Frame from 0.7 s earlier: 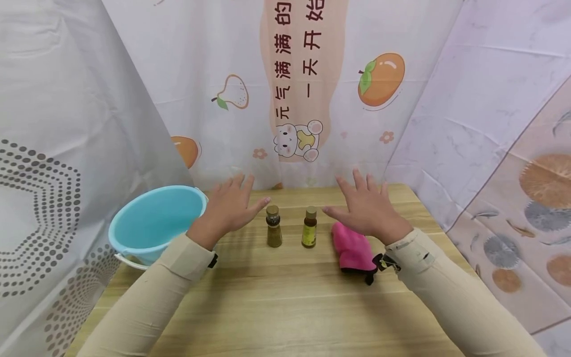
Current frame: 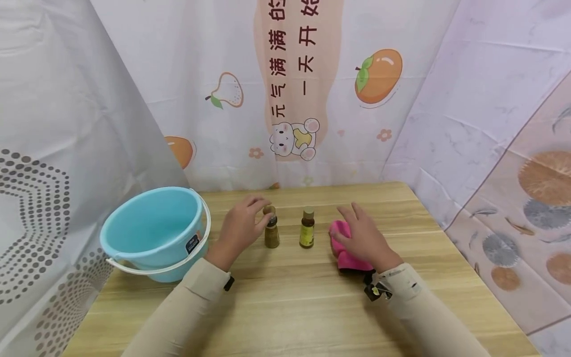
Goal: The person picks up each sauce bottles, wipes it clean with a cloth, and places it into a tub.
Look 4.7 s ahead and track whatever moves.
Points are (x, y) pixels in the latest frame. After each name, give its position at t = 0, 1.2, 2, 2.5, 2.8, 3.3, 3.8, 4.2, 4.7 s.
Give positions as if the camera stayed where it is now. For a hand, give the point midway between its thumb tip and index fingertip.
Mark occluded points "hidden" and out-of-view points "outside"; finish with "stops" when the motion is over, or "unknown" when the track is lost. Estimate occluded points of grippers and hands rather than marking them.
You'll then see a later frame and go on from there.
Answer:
brown sauce bottle with dark neck label: (271, 229) (272, 236) (276, 249) stops
pink cloth with black trim: (348, 248) (337, 245) (319, 258) (302, 253) (295, 249) (295, 253) (295, 257) stops
left hand: (269, 211) (272, 222) (275, 235) stops
right hand: (335, 220) (331, 250) (309, 255) (294, 240) (289, 237) (286, 242) (285, 247) (286, 251) (289, 252)

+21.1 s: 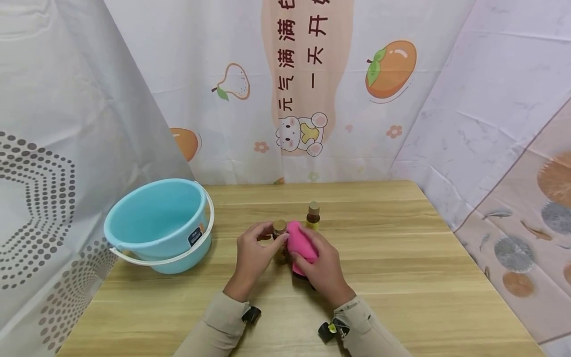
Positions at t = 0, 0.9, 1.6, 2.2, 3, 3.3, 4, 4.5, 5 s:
right hand: (293, 242) (290, 249) (292, 254) (291, 252) (293, 244) (292, 245) (291, 249) stops

